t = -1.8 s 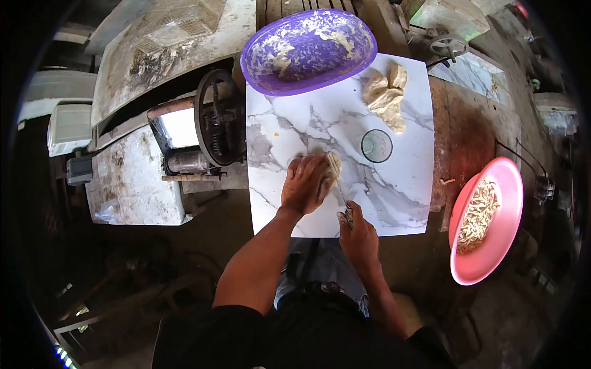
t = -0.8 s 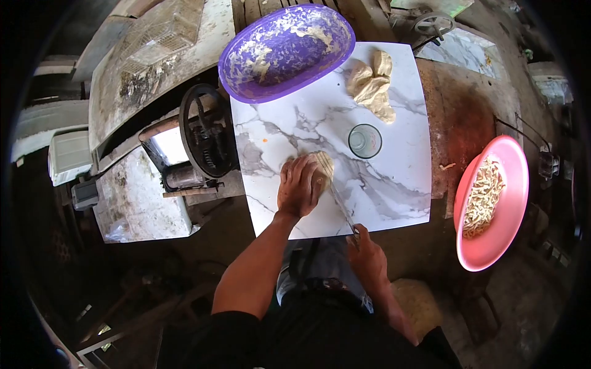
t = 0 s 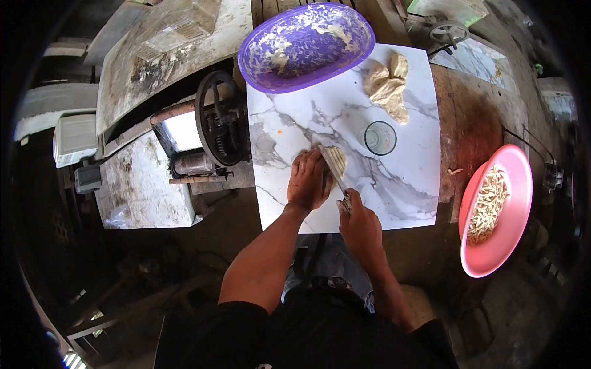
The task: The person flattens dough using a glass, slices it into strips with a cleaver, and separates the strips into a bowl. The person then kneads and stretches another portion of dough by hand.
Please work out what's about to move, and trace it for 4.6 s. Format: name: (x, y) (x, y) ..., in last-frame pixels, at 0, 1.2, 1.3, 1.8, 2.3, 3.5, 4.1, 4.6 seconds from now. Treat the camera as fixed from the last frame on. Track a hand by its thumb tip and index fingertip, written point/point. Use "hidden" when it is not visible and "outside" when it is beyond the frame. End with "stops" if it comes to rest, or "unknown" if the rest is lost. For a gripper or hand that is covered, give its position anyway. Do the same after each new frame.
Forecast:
steel cleaver: (338, 178) (337, 185) (334, 178) (339, 187) (352, 213) (346, 211) (332, 188) (327, 176)
left hand: (329, 176)/(324, 156) (328, 174)/(322, 156) (328, 175)/(321, 155) (327, 174)/(321, 157) (327, 171)/(324, 158) (320, 166)/(316, 155) (323, 166)/(314, 154) (326, 173)/(311, 151)
right hand: (342, 206)/(348, 193) (340, 214)/(347, 201) (339, 209)/(346, 195) (344, 216)/(352, 201) (354, 241)/(362, 229) (350, 243)/(359, 230) (336, 217)/(344, 203) (333, 209)/(341, 195)

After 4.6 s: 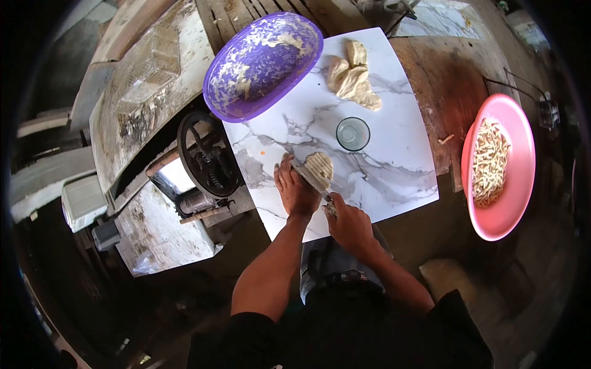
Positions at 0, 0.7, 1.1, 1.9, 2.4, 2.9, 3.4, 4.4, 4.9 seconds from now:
steel cleaver: (315, 183) (323, 194) (333, 204) (333, 212) (318, 196) (317, 191) (327, 202) (322, 202) (309, 188)
left hand: (316, 179)/(295, 163) (319, 185)/(300, 160) (316, 182)/(302, 168) (304, 180)/(296, 172) (315, 187)/(293, 169) (311, 186)/(291, 168) (313, 186)/(293, 168) (311, 185)/(292, 172) (308, 184)/(285, 170)
right hand: (329, 213)/(334, 197) (338, 224)/(343, 207) (346, 234)/(352, 218) (343, 240)/(349, 226) (333, 227)/(336, 211) (330, 222)/(336, 207) (343, 233)/(347, 221) (332, 231)/(339, 219) (324, 220)/(331, 209)

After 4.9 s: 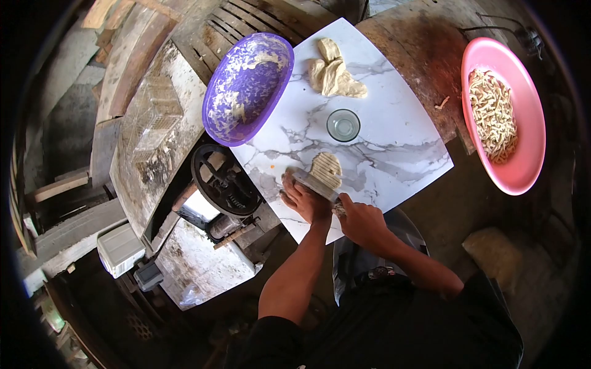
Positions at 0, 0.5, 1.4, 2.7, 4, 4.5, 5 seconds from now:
steel cleaver: (319, 188) (336, 197) (333, 199) (356, 218) (335, 202) (346, 215) (324, 198)
left hand: (322, 185)/(296, 177) (326, 186)/(302, 177) (321, 185)/(302, 178) (321, 183)/(301, 178) (325, 185)/(301, 176) (307, 185)/(300, 179) (324, 183)/(295, 174)
right hand: (340, 215)/(346, 203) (354, 224)/(360, 212) (348, 225)/(354, 215) (371, 241)/(377, 228) (352, 227)/(358, 215) (361, 239)/(366, 228) (341, 219)/(347, 209)

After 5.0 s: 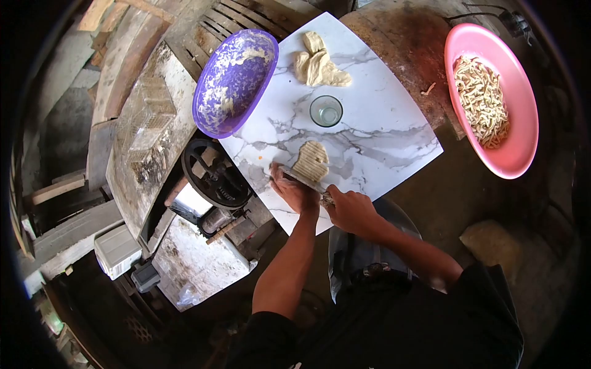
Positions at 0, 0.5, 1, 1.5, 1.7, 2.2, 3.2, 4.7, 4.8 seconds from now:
steel cleaver: (310, 185) (308, 185) (305, 182) (320, 192) (327, 197) (317, 195) (331, 200) (341, 210) (351, 213)
left hand: (312, 172)/(283, 164) (307, 172)/(278, 166) (298, 172)/(272, 168) (291, 178)/(278, 167) (291, 178)/(278, 168) (301, 180)/(279, 167) (293, 178)/(278, 167) (283, 182)/(276, 171) (286, 182)/(281, 174)
right hand: (328, 206)/(335, 196) (325, 208)/(335, 200) (329, 206)/(333, 197) (341, 216)/(345, 205) (347, 223)/(354, 212) (336, 220)/(343, 212) (348, 223)/(356, 214) (359, 234)/(367, 225) (368, 236)/(375, 227)

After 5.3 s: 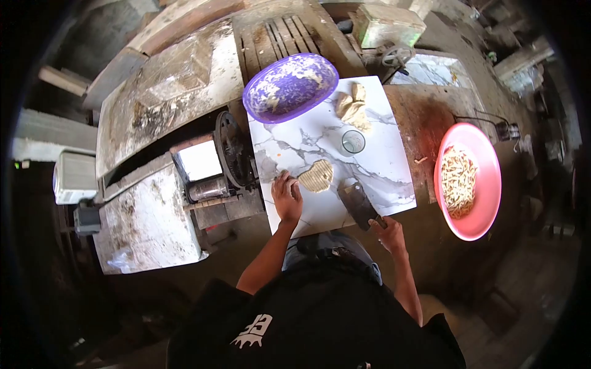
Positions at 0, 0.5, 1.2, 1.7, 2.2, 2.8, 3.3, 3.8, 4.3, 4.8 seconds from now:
steel cleaver: (360, 206) (365, 193) (366, 190) (366, 190) (366, 190) (366, 190) (365, 181) (382, 186) stops
small dough scrap: hidden (289, 180) (300, 186) (306, 181) (351, 101) hidden hidden hidden hidden hidden
small dough scrap: hidden hidden hidden hidden hidden hidden hidden hidden (331, 163) (345, 171)
left hand: (295, 183)/(294, 179) (282, 179)/(285, 178) (301, 184)/(303, 184) (312, 176)/(313, 181) (355, 105)/(346, 107) (344, 113)/(337, 117) (296, 178)/(295, 171) (300, 181)/(296, 179) (300, 178)/(298, 178) (310, 182)/(310, 184)
right hand: (372, 221)/(380, 225) (382, 201)/(388, 191) (382, 199)/(390, 191) (381, 200)/(390, 192) (382, 199)/(390, 191) (382, 197)/(389, 187) (358, 182)/(358, 174) (333, 171)/(325, 160) (333, 168)/(327, 161) (346, 173)/(343, 165)

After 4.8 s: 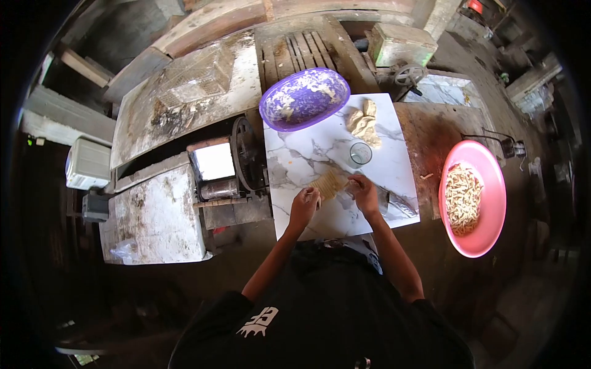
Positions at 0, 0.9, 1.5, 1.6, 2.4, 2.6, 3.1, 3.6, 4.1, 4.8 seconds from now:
small dough scrap: (351, 182) (377, 131) hidden hidden hidden hidden hidden hidden hidden hidden
thin dough strip: (317, 198) (335, 206) (389, 209) (398, 211) (469, 208) (471, 209) hidden hidden hidden hidden
thin dough strip: hidden hidden hidden hidden hidden hidden (326, 182) (415, 214) (440, 214) (462, 205)
left hand: (316, 190)/(317, 191) (337, 198)/(335, 197) (381, 207)/(387, 206) (390, 211)/(393, 209) (336, 191)/(329, 186) (336, 189)/(329, 185) (323, 177)/(321, 179) (412, 210)/(411, 208) (397, 210)/(394, 205) (310, 187)/(303, 186)
right hand: (352, 183)/(350, 176) (375, 131)/(381, 129) (388, 207)/(389, 208) (398, 215)/(398, 213) (469, 208)/(467, 203) (471, 209)/(470, 206) (459, 196)/(456, 193) (420, 222)/(421, 206) (447, 221)/(442, 215) (463, 206)/(462, 202)

